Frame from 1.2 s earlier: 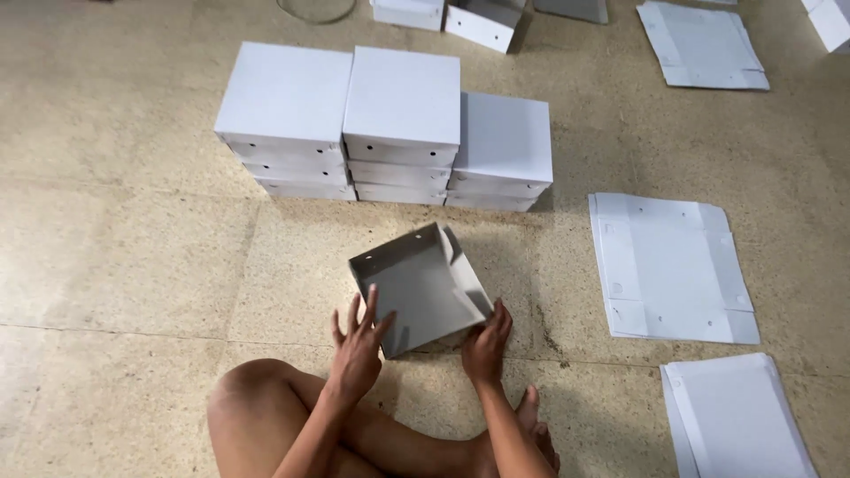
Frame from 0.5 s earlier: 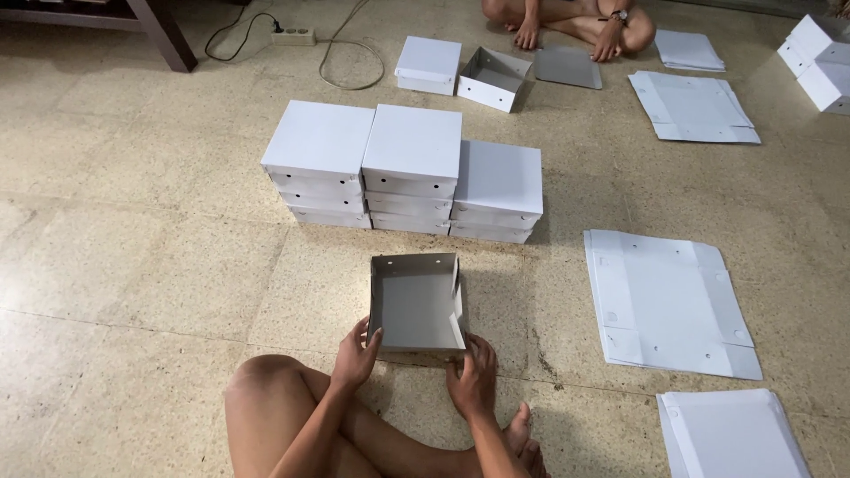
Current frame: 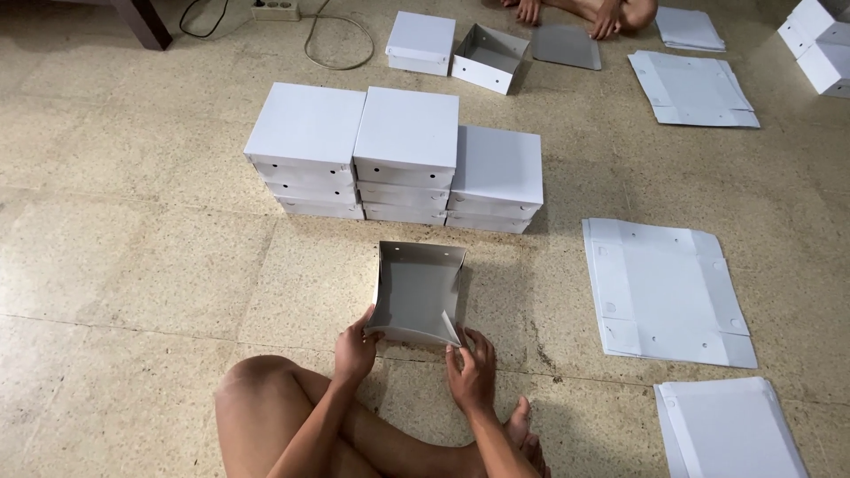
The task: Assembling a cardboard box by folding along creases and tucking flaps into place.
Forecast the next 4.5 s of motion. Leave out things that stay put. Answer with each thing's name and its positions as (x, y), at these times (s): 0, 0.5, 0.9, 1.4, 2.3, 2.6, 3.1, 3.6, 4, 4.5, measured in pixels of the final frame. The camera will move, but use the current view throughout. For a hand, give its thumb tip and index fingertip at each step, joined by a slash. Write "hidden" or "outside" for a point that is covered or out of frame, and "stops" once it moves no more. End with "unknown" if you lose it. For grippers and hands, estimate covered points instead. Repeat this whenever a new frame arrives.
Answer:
left hand: (376, 333)/(371, 306) (375, 331)/(378, 313) (377, 339)/(374, 313) (423, 355)/(425, 329) (450, 350)/(439, 349) (446, 344)/(435, 342) (447, 338)/(437, 340) (447, 337)/(436, 339) (447, 338)/(435, 347) (449, 347)/(441, 348)
right hand: (449, 348)/(453, 347) (447, 350)/(450, 329) (444, 352)/(461, 336) (445, 349)/(450, 340) (441, 353)/(444, 339) (442, 355)/(442, 337) (442, 361)/(450, 337) (438, 362)/(451, 336) (454, 339)/(444, 336) (434, 323)/(431, 324)

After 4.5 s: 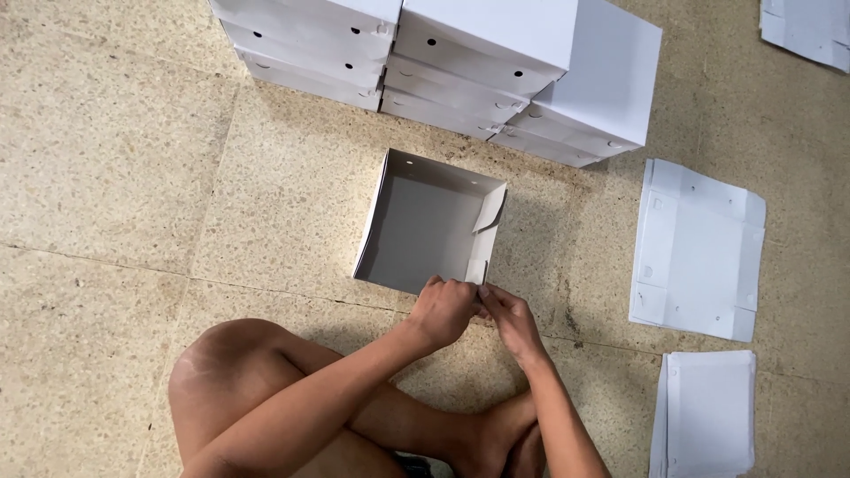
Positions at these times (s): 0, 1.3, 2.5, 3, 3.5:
left hand: (479, 309)/(467, 306) (480, 298)/(473, 300) (471, 294)/(472, 293) (466, 293)/(469, 291) (462, 290)/(469, 288)
right hand: (474, 288)/(464, 284) (497, 287)/(490, 293) (497, 284)/(487, 291) (493, 287)/(485, 298) (489, 296)/(483, 293)

